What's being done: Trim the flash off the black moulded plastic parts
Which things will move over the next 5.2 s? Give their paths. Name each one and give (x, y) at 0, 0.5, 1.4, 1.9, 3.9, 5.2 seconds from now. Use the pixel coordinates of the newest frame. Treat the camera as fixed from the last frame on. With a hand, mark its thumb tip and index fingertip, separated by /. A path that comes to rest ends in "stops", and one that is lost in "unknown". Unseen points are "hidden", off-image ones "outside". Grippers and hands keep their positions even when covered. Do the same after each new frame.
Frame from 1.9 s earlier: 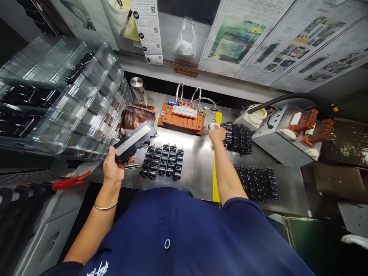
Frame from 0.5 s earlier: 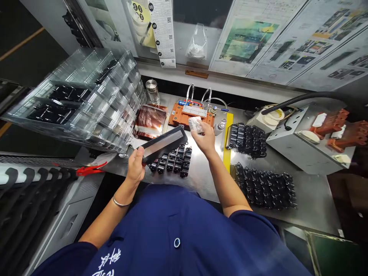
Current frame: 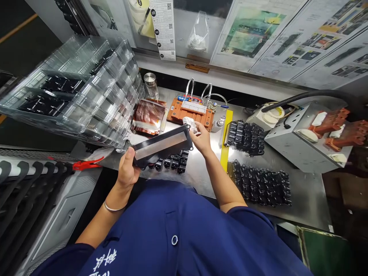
long black moulded plastic part: (162, 146) (164, 148) (166, 142) (159, 154) hidden hidden
small white wiping cloth: (190, 124) (187, 123) hidden hidden (193, 133) (193, 133)
left hand: (131, 146)/(144, 147) (130, 147)/(143, 148) (127, 141)/(141, 145) (121, 151)/(137, 151) unknown
right hand: (186, 130)/(190, 123) (186, 132)/(189, 124) (190, 134)/(195, 132) (188, 131)/(192, 125) (149, 148)/(152, 149) (202, 164)/(203, 164)

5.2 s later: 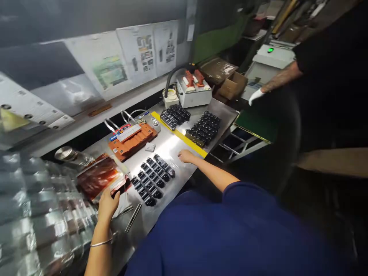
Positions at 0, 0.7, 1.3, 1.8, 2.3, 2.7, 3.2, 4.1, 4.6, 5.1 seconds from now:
amber film strip: hidden hidden hidden hidden hidden (103, 179) (100, 179) (84, 178) (137, 133) (155, 134)
right hand: (177, 154)/(178, 154) (228, 127)/(229, 128) (236, 123)/(234, 126) (157, 146)/(155, 146) (115, 181)/(114, 182) (117, 177)/(115, 175) (114, 169)/(115, 163) (104, 176)/(105, 181) (143, 132)/(144, 132) (160, 136)/(158, 138)

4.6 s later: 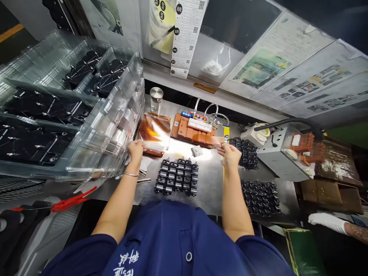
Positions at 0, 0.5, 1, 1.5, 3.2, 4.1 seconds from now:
amber film strip: (216, 141) (228, 160) (216, 131) (229, 147) (203, 125) (202, 126)
left hand: (143, 139)/(143, 141) (173, 141)/(167, 136) (203, 128)/(199, 132) (230, 126)/(231, 129) (191, 124)/(189, 124) (186, 131)/(185, 133)
right hand: (219, 144)/(219, 145) (227, 163)/(222, 162) (227, 135)/(225, 137) (232, 153)/(228, 153) (210, 133)/(212, 133) (192, 178)/(195, 173)

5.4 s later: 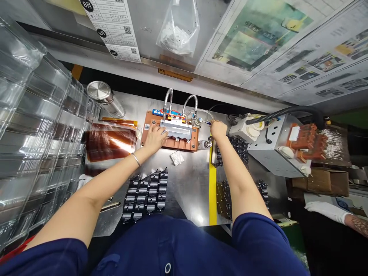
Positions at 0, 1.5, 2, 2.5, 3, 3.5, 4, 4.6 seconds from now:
long black moulded plastic part: (176, 132) (164, 207) hidden outside hidden hidden hidden hidden
left hand: (166, 136)/(168, 134) (136, 223)/(148, 223) unknown
right hand: (210, 127)/(210, 125) (147, 237)/(143, 225) (198, 141)/(196, 134) (205, 126)/(204, 125) (185, 130)/(185, 129) outside outside outside

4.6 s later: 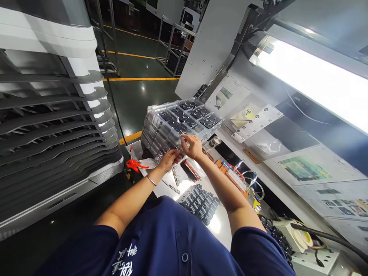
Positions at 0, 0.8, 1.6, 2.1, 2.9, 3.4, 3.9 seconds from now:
clear plastic compartment tray: (184, 121) (187, 99) (179, 157) outside hidden hidden hidden
left hand: (183, 150)/(179, 153) (182, 149)/(178, 155) (153, 263)/(131, 225) outside unknown
right hand: (181, 140)/(180, 136) (210, 98)/(203, 100) (214, 137)/(211, 131) unknown

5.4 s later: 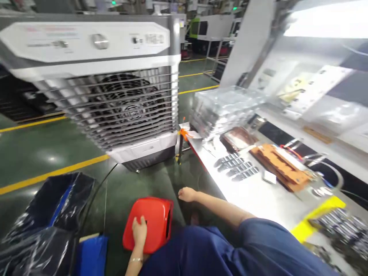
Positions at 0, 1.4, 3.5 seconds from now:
clear plastic compartment tray: (227, 101) (223, 92) (237, 24)
right hand: (179, 199)/(178, 200) (220, 106)/(219, 107) (244, 40)/(242, 49)

